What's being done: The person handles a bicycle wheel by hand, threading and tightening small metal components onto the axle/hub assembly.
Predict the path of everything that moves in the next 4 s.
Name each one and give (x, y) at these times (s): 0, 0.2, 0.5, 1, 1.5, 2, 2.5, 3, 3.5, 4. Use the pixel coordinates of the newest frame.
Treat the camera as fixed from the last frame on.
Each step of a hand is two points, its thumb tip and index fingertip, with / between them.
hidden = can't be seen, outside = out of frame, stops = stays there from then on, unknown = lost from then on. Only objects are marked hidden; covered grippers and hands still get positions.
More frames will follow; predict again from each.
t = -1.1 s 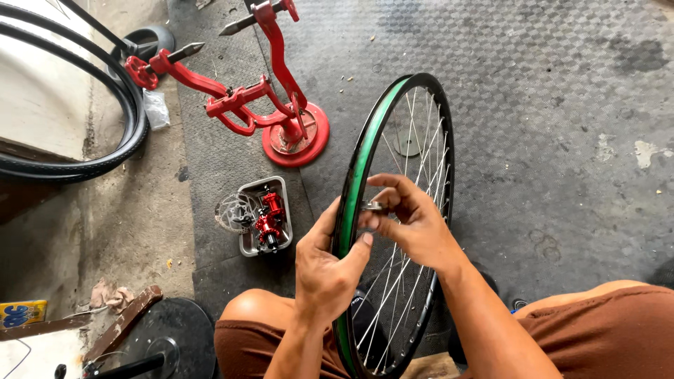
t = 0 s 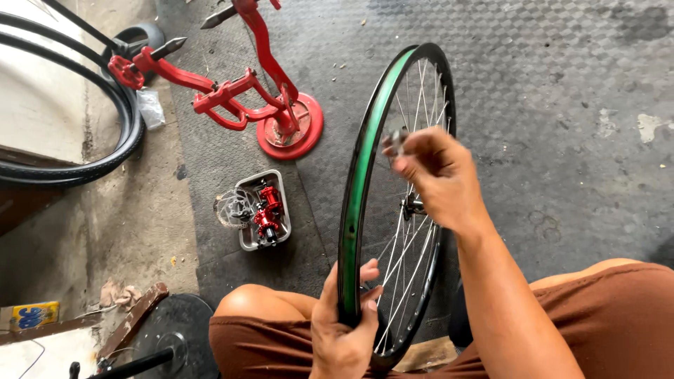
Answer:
black bicycle wheel with green rim tape: (397, 206) (392, 215) (389, 208) (390, 205) (390, 206) (394, 202) (398, 202) (395, 186) (396, 208) (392, 209)
round silver spoke wrench: (396, 144) (418, 148) (368, 195) (346, 203) (345, 213) (348, 206) (357, 205) (395, 164) (372, 189) (366, 193)
left hand: (366, 302)/(355, 259) (363, 255)/(342, 207) (339, 210)/(326, 180) (338, 220)/(323, 182) (344, 224)/(324, 184) (357, 227)/(330, 182) (361, 227)/(336, 183) (357, 258)/(329, 208) (363, 231)/(355, 170) (357, 228)/(347, 174)
right hand: (391, 171)/(398, 163) (416, 167)/(431, 136) (364, 217)/(368, 175) (343, 226)/(344, 185) (351, 224)/(340, 193) (355, 229)/(342, 198) (359, 218)/(350, 185) (384, 185)/(390, 143) (362, 211)/(372, 174) (368, 212)/(368, 169)

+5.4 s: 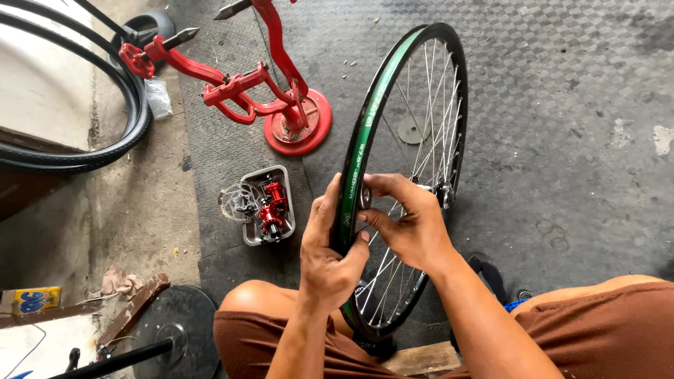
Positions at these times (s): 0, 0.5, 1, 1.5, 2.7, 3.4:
black bicycle wheel with green rim tape: (401, 183) (401, 184) (422, 175) (407, 187) (421, 178) (422, 170)
round silver spoke wrench: (364, 197) (367, 199) (389, 187) (399, 170) (397, 166) hidden
left hand: (360, 237)/(339, 174) (367, 233)/(343, 177) (397, 260)/(350, 197) (371, 223)/(365, 160) (395, 230)/(367, 173) (376, 249)/(360, 186)
right hand: (360, 217)/(365, 175) (374, 211)/(366, 181) (383, 207)/(380, 166) (390, 193)/(405, 151) (384, 188)/(389, 142) (476, 133)/(464, 133)

